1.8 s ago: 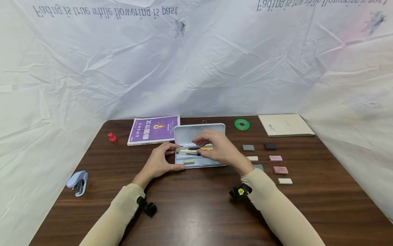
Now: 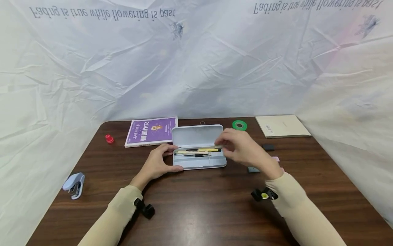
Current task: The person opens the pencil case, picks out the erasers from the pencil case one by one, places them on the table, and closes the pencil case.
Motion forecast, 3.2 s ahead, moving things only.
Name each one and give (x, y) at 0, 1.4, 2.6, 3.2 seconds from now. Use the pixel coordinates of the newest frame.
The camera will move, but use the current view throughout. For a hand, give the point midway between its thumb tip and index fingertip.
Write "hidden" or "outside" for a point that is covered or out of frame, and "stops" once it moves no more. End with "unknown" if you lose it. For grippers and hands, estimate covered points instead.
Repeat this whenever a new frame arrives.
right hand: (222, 148) (261, 182) (231, 139) (224, 145)

